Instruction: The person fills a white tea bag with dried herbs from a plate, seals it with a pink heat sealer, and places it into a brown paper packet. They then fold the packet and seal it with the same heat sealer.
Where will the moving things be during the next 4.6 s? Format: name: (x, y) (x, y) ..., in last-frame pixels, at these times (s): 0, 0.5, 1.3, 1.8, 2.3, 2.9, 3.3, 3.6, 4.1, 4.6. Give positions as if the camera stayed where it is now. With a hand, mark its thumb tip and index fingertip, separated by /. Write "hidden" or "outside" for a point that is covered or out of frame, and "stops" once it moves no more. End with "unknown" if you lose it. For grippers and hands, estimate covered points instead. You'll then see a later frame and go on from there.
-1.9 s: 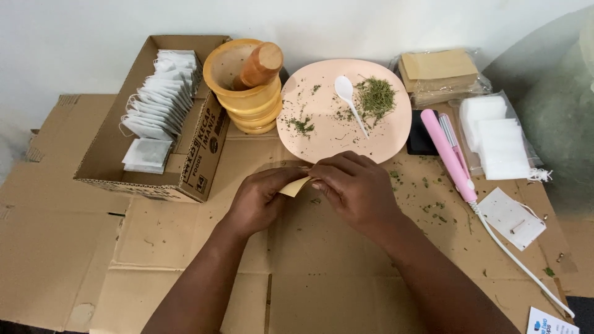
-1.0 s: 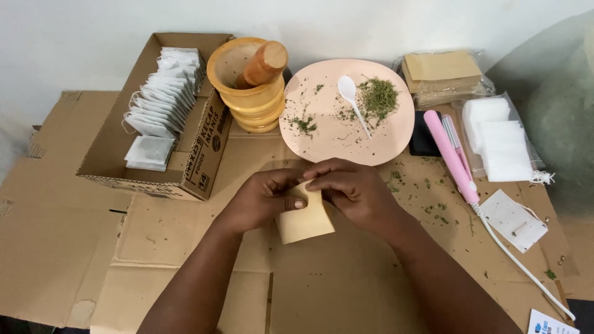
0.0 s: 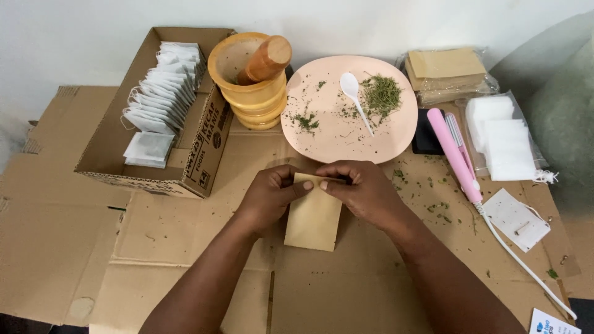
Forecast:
brown paper packet: (315, 213) (314, 211) (317, 201) (315, 203) (316, 204) (314, 202) (313, 202) (312, 204) (314, 207) (317, 214)
pink heat sealer: (455, 153) (455, 153) (455, 153) (455, 153) (451, 143) (459, 152) (446, 144) (383, 178) (374, 183) (354, 187)
left hand: (314, 181)/(313, 178) (308, 177)/(306, 181) (311, 175)/(312, 172) (305, 174)/(307, 175) (305, 176)/(304, 182) (303, 176)/(303, 180) (303, 176)/(307, 176) (303, 175)/(307, 178) (305, 176)/(307, 181) (311, 179)/(315, 179)
right hand: (325, 184)/(316, 173) (328, 183)/(325, 165) (339, 171)/(341, 159) (337, 173)/(339, 158) (442, 141)/(455, 134) (443, 158)/(465, 135) (433, 159)/(443, 122) (376, 194)/(373, 165) (365, 200)/(364, 169) (342, 205)/(340, 174)

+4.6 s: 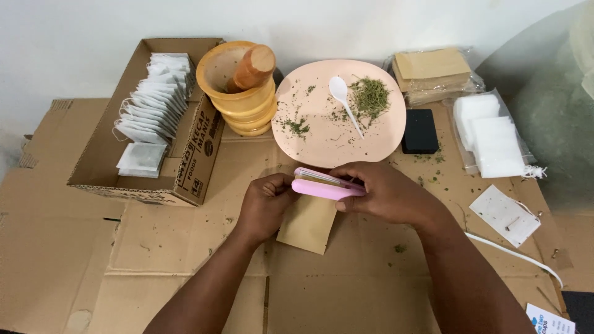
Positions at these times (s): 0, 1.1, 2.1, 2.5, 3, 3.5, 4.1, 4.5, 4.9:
left hand: (302, 182)/(306, 182) (298, 182)/(300, 179) (304, 184)/(302, 176) (305, 186)/(303, 179) (303, 183)/(302, 175) (305, 180)/(303, 167) stops

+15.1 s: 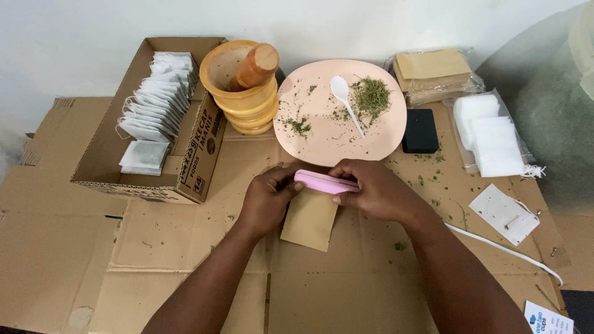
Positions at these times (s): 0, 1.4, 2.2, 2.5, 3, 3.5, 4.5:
brown paper packet: (310, 213) (318, 202) (318, 195) (318, 195) (313, 189) (312, 186) (309, 177)
pink heat sealer: (342, 186) (352, 176) (358, 168) (389, 132) (446, 136) (434, 125) (443, 142)
left hand: (303, 180)/(304, 164) (310, 193)/(308, 183) (308, 191)/(308, 181) (308, 192)/(308, 181) (304, 186)/(309, 177) (301, 184)/(305, 176) (301, 178)/(300, 168)
right hand: (337, 198)/(334, 182) (344, 190)/(342, 170) (349, 182)/(352, 155) (375, 148)/(389, 126) (431, 138)/(451, 126) (420, 131)/(433, 117) (332, 176)/(330, 181)

